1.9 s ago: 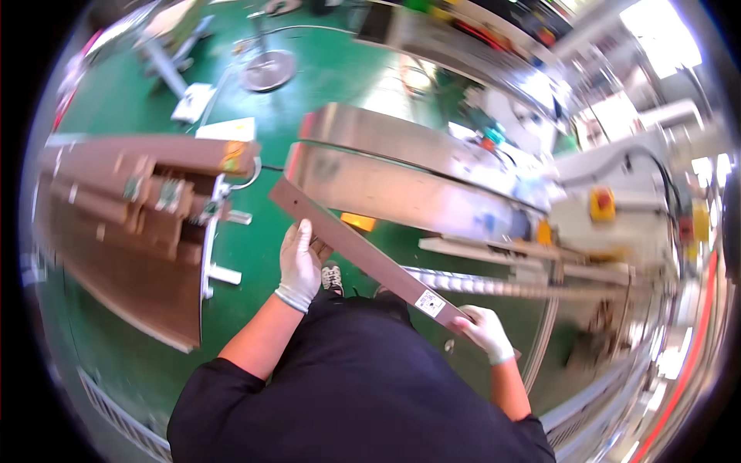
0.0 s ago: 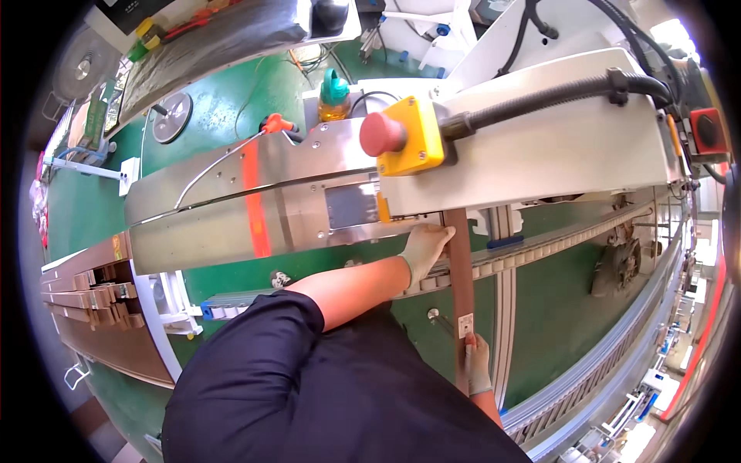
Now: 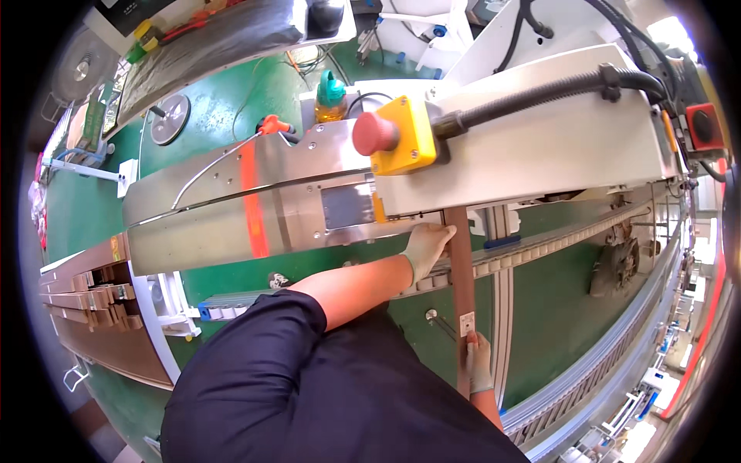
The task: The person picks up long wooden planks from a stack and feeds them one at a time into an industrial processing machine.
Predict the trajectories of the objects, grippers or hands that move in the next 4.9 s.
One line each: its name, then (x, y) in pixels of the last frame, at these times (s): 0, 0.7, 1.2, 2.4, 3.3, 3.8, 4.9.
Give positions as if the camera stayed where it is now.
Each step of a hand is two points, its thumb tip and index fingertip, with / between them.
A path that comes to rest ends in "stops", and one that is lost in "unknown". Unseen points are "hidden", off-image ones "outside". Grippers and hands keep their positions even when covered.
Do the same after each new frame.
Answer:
narrow brown wooden plank: (463, 295) (532, 320) (532, 320) hidden hidden hidden hidden
narrow brown wooden plank: hidden hidden hidden (114, 335) (120, 337) (152, 332) (339, 304)
left hand: (452, 226)/(451, 240) (301, 285)/(297, 273) (187, 319)/(189, 313) (155, 325)/(157, 338) (156, 328)/(162, 331) (168, 338)/(176, 318) (341, 339)/(349, 332)
right hand: (471, 331)/(466, 339) (357, 270)/(366, 257) (270, 288)/(276, 277) (232, 280)/(243, 273) (183, 307)/(182, 299) (203, 342)/(198, 332) (361, 364)/(363, 360)

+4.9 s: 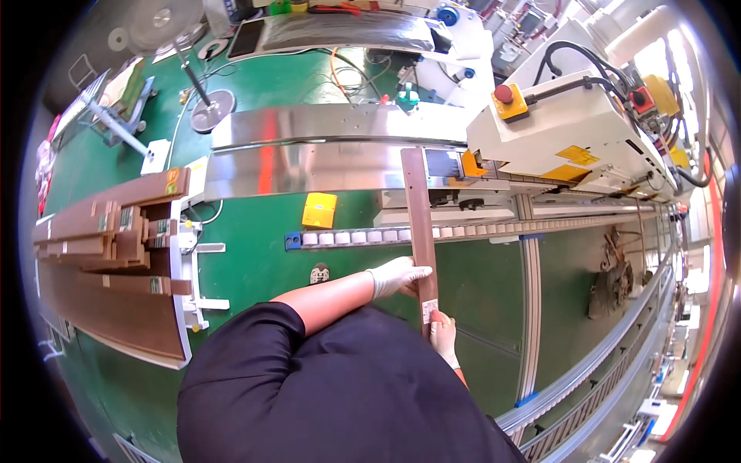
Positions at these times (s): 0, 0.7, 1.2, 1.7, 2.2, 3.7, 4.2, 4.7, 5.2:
narrow brown wooden plank: (423, 249) (428, 239) (462, 235) (507, 246) (548, 259) hidden hidden hidden hidden
narrow brown wooden plank: hidden hidden hidden hidden hidden (120, 286) (154, 293) (219, 273) (356, 213)
left hand: (432, 270)/(431, 274) (421, 201)/(419, 214) (455, 198)/(456, 213) (499, 191)/(497, 207) (492, 212)/(484, 218) (171, 283)/(172, 298) (259, 276)/(273, 270) (183, 274)/(193, 268) (342, 181)/(355, 183)
right hand: (434, 311)/(429, 315) (440, 297)/(436, 306) (477, 291)/(469, 308) (517, 276)/(505, 290) (540, 238)/(547, 235) (347, 223)/(355, 221) (253, 272)/(242, 259) (416, 218)/(425, 224) (422, 333)/(426, 339)

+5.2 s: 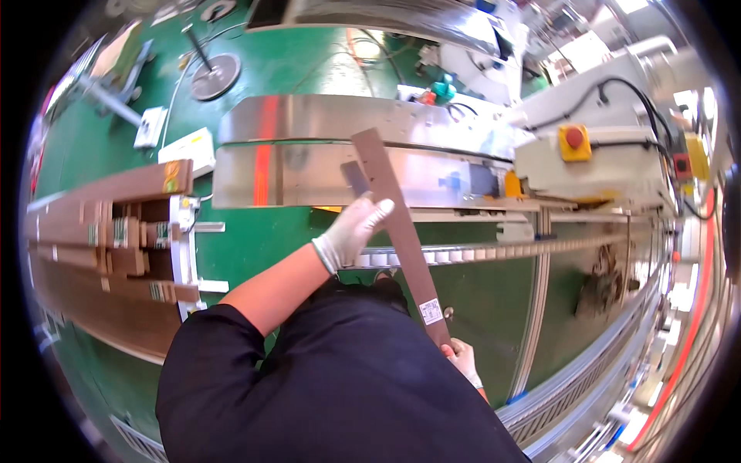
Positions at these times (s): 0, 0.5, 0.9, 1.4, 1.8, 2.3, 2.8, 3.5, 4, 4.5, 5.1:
narrow brown wooden plank: (409, 249) (475, 241) (492, 237) (539, 245) (573, 251) (606, 269) (642, 309) (642, 309) (642, 309) (642, 309) hidden
narrow brown wooden plank: hidden hidden hidden hidden hidden hidden hidden (129, 259) (143, 279) (162, 303) (218, 311)
left hand: (389, 203)/(400, 203) (449, 212)/(450, 225) (465, 214)/(468, 228) (507, 216)/(505, 227) (536, 213)/(533, 222) (516, 244)/(511, 241) (402, 251)/(388, 239) (175, 261)/(181, 271) (163, 220)/(160, 223) (223, 303)/(229, 291) (215, 308)/(224, 290)
right hand: (440, 346)/(441, 349) (446, 351)/(442, 363) (463, 349)/(456, 361) (503, 335)/(496, 349) (528, 323)/(518, 328) (558, 291)/(567, 288) (451, 244)/(456, 243) (429, 236)/(435, 236) (393, 242)/(398, 246) (339, 254)/(341, 246) (311, 281)/(301, 274)

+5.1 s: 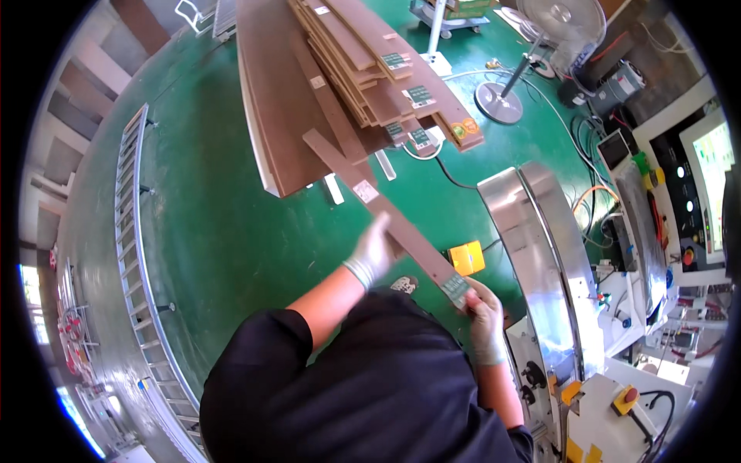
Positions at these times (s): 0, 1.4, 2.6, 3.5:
narrow brown wooden plank: (388, 218) (502, 385) (504, 448) hidden
left hand: (383, 212)/(402, 215) (537, 365)/(529, 371) (548, 424)/(538, 425) (482, 338)/(497, 317)
right hand: (471, 295)/(463, 282) (428, 424)/(413, 426) outside (491, 380)/(508, 366)

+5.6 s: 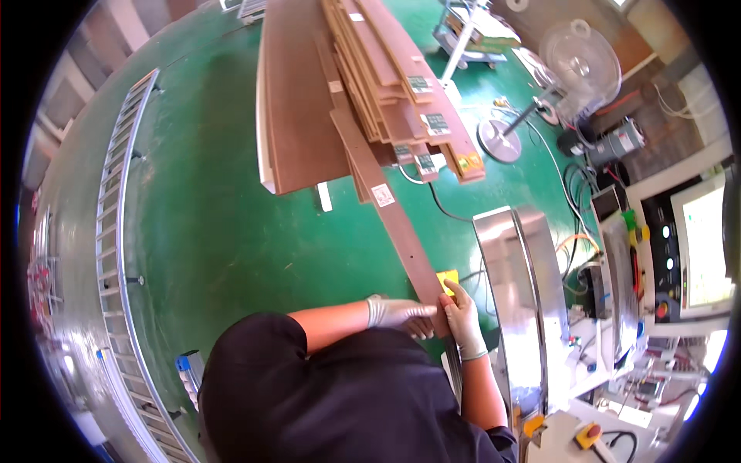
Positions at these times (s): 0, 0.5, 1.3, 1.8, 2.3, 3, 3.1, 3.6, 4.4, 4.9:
brown wooden plank with drilled holes: (397, 225) (481, 343) (500, 427) (497, 454) outside outside stops
long narrow brown wooden plank: (339, 102) (339, 102) (339, 102) (339, 102) hidden hidden hidden (341, 116) (387, 194) (481, 348)
left hand: (431, 301)/(430, 322) (453, 249)/(460, 255) (498, 398)/(486, 400) (504, 427)/(492, 429) (506, 452)/(494, 453) (468, 393)/(466, 381) (462, 366)/(463, 353) (365, 177)/(344, 175) (418, 280)/(424, 300) (435, 255)/(441, 265)
right hand: (446, 298)/(447, 286) (449, 451)/(455, 448) (403, 448)/(388, 449) outside outside (464, 416)/(471, 413) (459, 411)/(475, 406) (452, 366)/(473, 357) (435, 322)/(439, 304) (451, 462)/outside

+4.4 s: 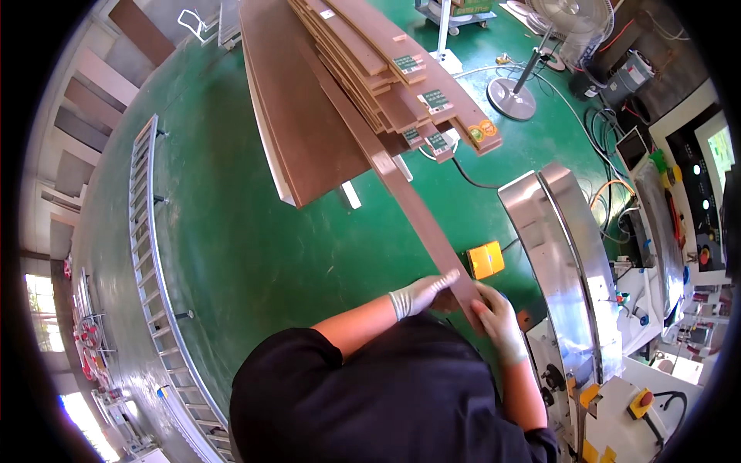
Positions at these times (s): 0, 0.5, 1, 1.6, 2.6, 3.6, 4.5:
long narrow brown wooden plank: (397, 188) (527, 331) (543, 415) (550, 402) (549, 450) outside hidden
long narrow brown wooden plank: hidden hidden hidden (368, 121) (368, 121) (368, 121) (348, 127)
left hand: (452, 266)/(462, 284) (464, 238)/(473, 246) (558, 364)/(551, 368) (555, 373)/(542, 377) (564, 414)/(553, 419) (508, 335)/(506, 320) (388, 194)/(388, 194)
right hand: (475, 306)/(477, 286) (509, 445)/(502, 452) (447, 422)/(434, 422) (439, 438)/(421, 440) outside (523, 381)/(527, 377) (507, 307)/(509, 307)

